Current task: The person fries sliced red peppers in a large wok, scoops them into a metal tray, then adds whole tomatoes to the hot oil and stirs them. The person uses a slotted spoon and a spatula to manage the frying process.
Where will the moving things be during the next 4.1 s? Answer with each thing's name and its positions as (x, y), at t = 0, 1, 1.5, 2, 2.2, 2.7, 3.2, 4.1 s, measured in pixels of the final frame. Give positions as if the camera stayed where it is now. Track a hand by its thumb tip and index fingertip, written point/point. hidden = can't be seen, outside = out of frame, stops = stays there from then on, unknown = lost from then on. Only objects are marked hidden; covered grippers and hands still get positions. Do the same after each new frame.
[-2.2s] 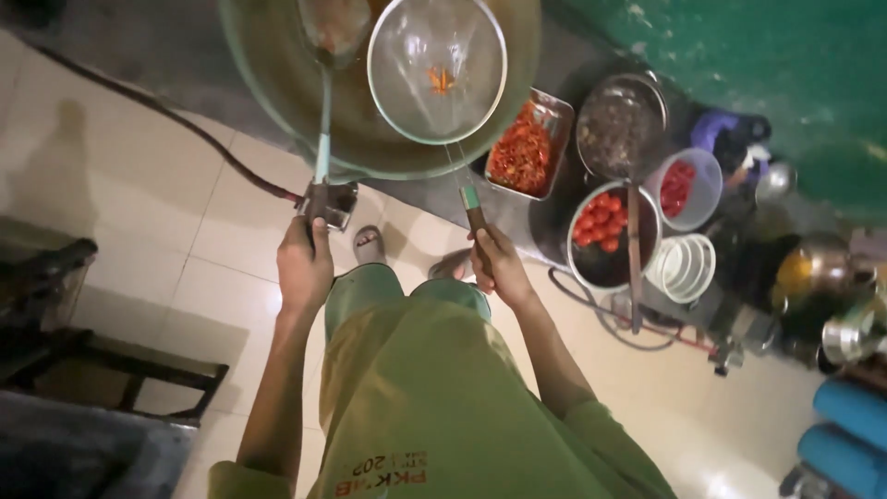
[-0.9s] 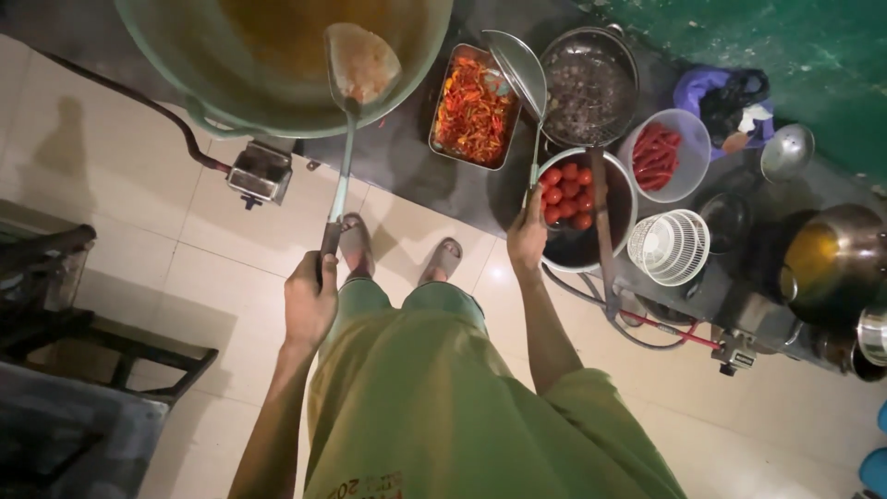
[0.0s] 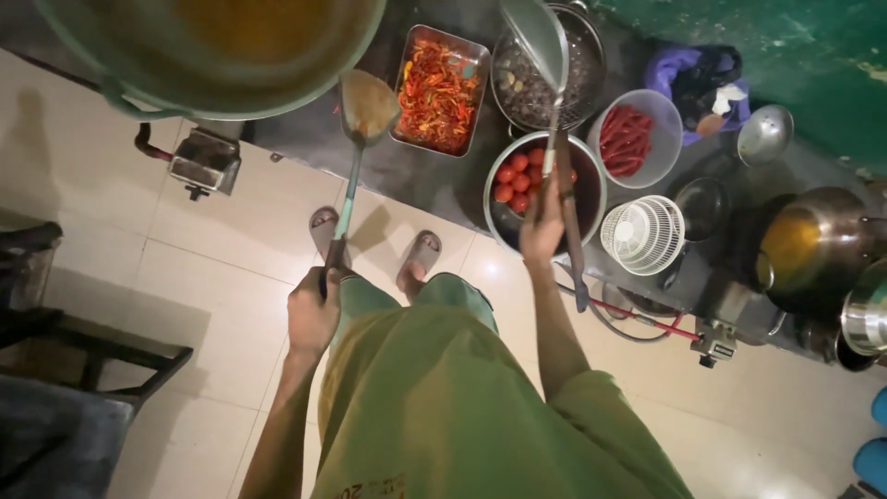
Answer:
metal spatula with dark handle: (355, 166) (428, 166) (553, 164) (537, 173) (533, 168) (540, 167) (542, 166) (554, 176)
fine mesh strainer with wooden grip: (538, 44) (543, 67) stops
rectangular metal tray of fried peppers: (439, 91) (439, 91) (439, 91) (432, 120) (423, 142) stops
left hand: (331, 271)/(330, 280) (408, 258)/(417, 255) (420, 157)/(428, 180) (407, 166)/(415, 185) (392, 187)/(397, 194) (332, 115)/(323, 107) (331, 113)/(315, 113) (382, 72)/(374, 61)
right hand: (536, 192)/(554, 167) (436, 250)/(429, 240) (503, 241)/(501, 245) (483, 246)/(482, 253) (479, 240)/(479, 246) (477, 236)/(475, 242) (480, 234)/(478, 239) (485, 241)/(483, 245)

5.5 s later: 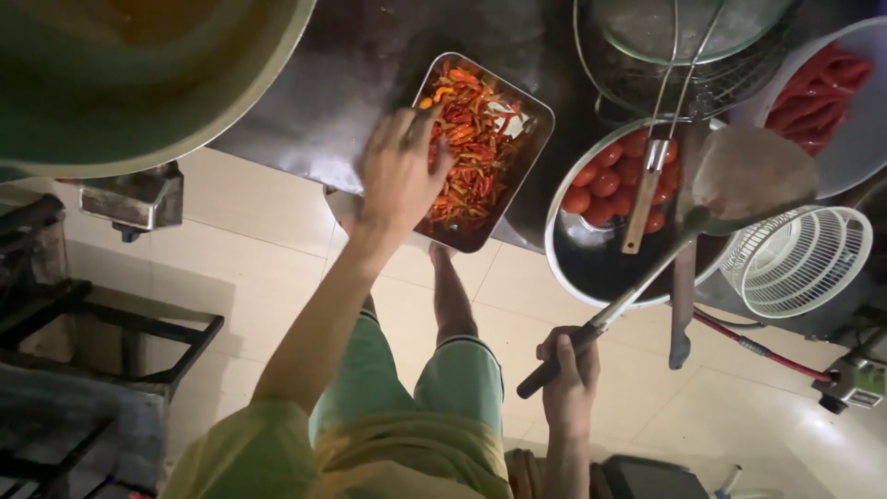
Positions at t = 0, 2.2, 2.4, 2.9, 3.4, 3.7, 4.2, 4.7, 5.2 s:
metal spatula with dark handle: (682, 240) (726, 269) (714, 264) (623, 269) (583, 274) (569, 269) (557, 276) (450, 266) (505, 174)
rectangular metal tray of fried peppers: (474, 152) (474, 152) (474, 152) (462, 148) (351, 213) (337, 237) (444, 123) (482, 94) (482, 94)
left hand: (445, 138)/(437, 107) (520, 0)/outside (456, 175)/(445, 113) (383, 205)/(376, 202) (274, 275)/(261, 276) (269, 281)/(257, 288) (367, 186)/(362, 181) (312, 332)/(315, 334) (208, 335)/(222, 330)
right hand: (564, 336)/(557, 341) (593, 360)/(586, 359) (590, 359)/(584, 356) (529, 372)/(518, 372) (509, 357)/(492, 358) (499, 352)/(483, 352) (487, 359)/(471, 358) (419, 346)/(404, 356) (469, 266)/(488, 260)

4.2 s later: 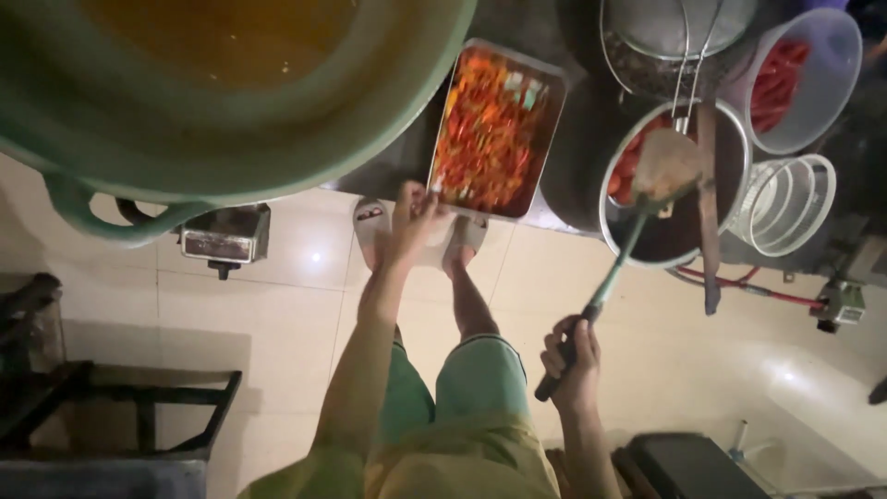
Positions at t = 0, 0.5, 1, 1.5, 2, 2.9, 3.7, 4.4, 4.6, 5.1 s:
metal spatula with dark handle: (632, 236) (549, 240) (571, 160) (582, 170) (592, 199) (543, 234) (545, 245) (511, 177) (483, 164) (463, 131)
fine mesh strainer with wooden grip: (682, 21) (682, 21) (682, 21) (682, 21) (682, 21) outside outside outside outside outside
wire skimmer with long dark wooden handle: (704, 97) (704, 97) (704, 97) (704, 97) (704, 97) (706, 75) (724, 26) (748, 34) stops
rectangular metal tray of fried peppers: (496, 130) (527, 103) stops
left hand: (435, 195)/(427, 192) (411, 334)/(410, 337) (289, 366)/(296, 361) (389, 350)/(386, 338) (563, 346)/(544, 328) (575, 368)/(551, 357) (589, 385)/(558, 368) (489, 297)/(472, 297) (414, 283)/(411, 269) (378, 214)/(368, 194)
right hand: (583, 321)/(568, 324) (530, 317)/(515, 331) (544, 247)/(559, 239) (523, 263)/(520, 246) (700, 221)/(723, 214) (725, 148)/(769, 108) (759, 70)/(812, 31) (783, 102)/(859, 57) (793, 194)/(849, 166) (670, 321)/(680, 318)

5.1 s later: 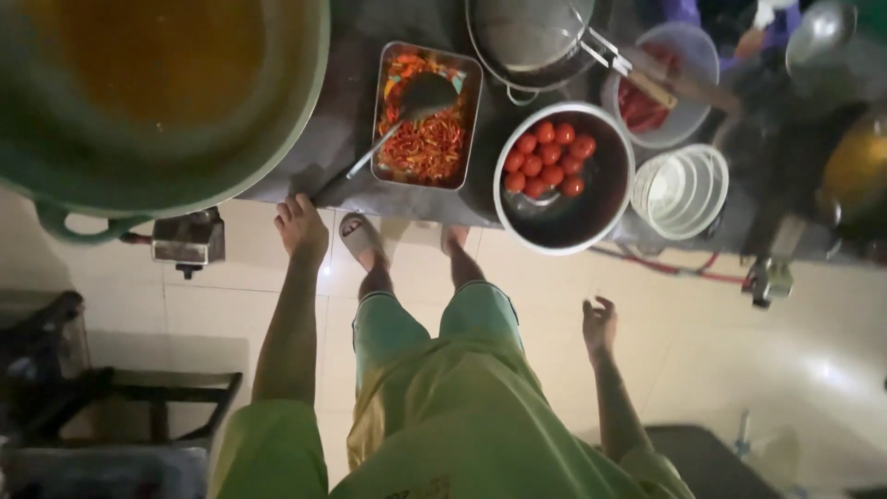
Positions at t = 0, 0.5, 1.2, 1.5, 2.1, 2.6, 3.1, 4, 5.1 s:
metal spatula with dark handle: (380, 143) (364, 125) (364, 190) (363, 202) (329, 184) (275, 192) outside outside outside
round steel pot: (564, 177) (565, 174) (548, 201) (565, 194) (548, 219) (526, 166) (277, 24) (95, 19) (104, 42)
bunch of whole red tomatoes: (547, 159) (548, 155) (527, 174) (535, 166) (522, 186) (493, 136) (254, 19) (104, 10) (116, 56)
left hand: (311, 217)/(302, 201) (311, 202)/(308, 195) (312, 294)/(308, 291) (313, 305)/(303, 301) (287, 297)/(273, 284) (239, 335)/(242, 324) (3, 382)/(13, 380) outside outside
right hand: (587, 299)/(598, 297) (554, 220)/(549, 225) (550, 262)/(563, 270) (563, 264)/(576, 259) (537, 290)/(555, 280) (537, 258)/(557, 246) (368, 112)/(386, 76) (193, 33)/(211, 5) (208, 52)/outside

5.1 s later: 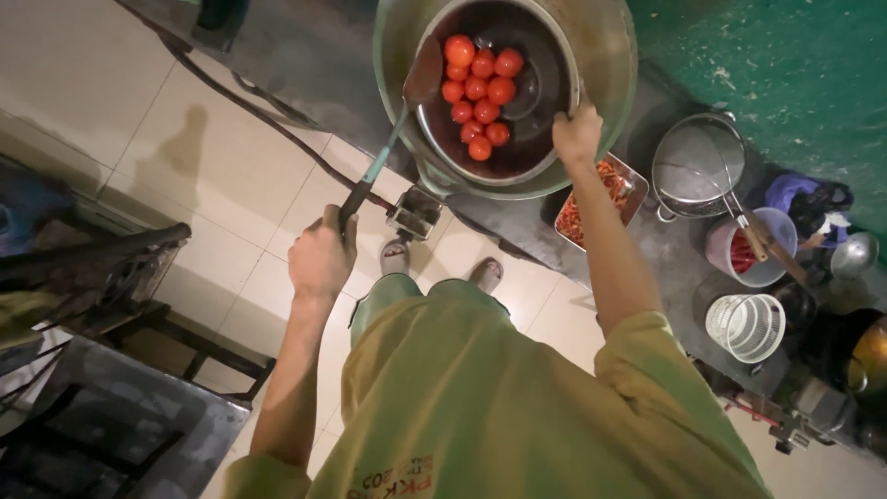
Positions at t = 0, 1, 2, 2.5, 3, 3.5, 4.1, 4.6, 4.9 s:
metal spatula with dark handle: (394, 136) (406, 100) (403, 105) (402, 108) (389, 124) (414, 120) (413, 139) (441, 117) (457, 125)
round steel pot: (495, 87) (485, 87) (488, 83) (475, 78) (471, 78) (488, 90) (490, 90) (491, 88) (501, 92)
left hand: (354, 216)/(341, 226) (342, 163)/(337, 143) (311, 123)/(297, 146) (322, 131)/(324, 122) (300, 133)/(306, 149) (331, 119)/(336, 123) (340, 134)/(343, 143) (365, 133)/(367, 141) (364, 145)/(386, 125)
right hand: (568, 118)/(572, 88) (553, 97)/(559, 95) (556, 97)/(559, 96) (544, 98)/(551, 41) (541, 102)/(550, 44) (556, 116)/(569, 56) (556, 119)/(567, 61) (558, 117)/(568, 63) (563, 122)/(578, 67)

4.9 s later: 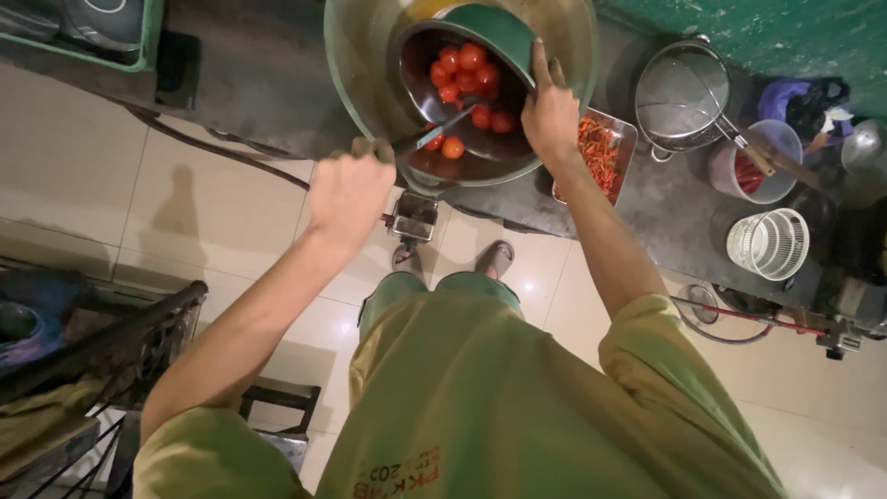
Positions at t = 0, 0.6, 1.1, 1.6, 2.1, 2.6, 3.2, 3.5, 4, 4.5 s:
metal spatula with dark handle: (437, 130) (424, 91) (416, 99) (398, 110) (415, 109) (429, 138) (396, 114) (400, 117) (419, 150) (409, 135)
round steel pot: (471, 83) (463, 81) (453, 79) (446, 81) (440, 79) (447, 75) (457, 66) (453, 66) (451, 52) (624, 80)
bunch of whole red tomatoes: (466, 94) (462, 103) (451, 109) (449, 114) (448, 113) (445, 118) (448, 109) (444, 111) (451, 117) (463, 87)
left hand: (353, 173)/(369, 148) (353, 133)/(364, 118) (353, 136)/(362, 135) (321, 146)/(329, 159) (362, 128)/(369, 129) (355, 167)/(368, 178) (328, 172)/(331, 157) (353, 168)/(345, 171) (359, 188)/(358, 202) (376, 228)/(375, 231)
right hand: (539, 97)/(540, 39) (538, 94)/(536, 35) (523, 94)/(514, 37) (521, 101)/(506, 44) (517, 107)/(501, 52) (526, 112)/(506, 55) (536, 104)/(519, 44) (534, 99)/(516, 43) (544, 96)/(511, 34) (648, 144)/(662, 141)

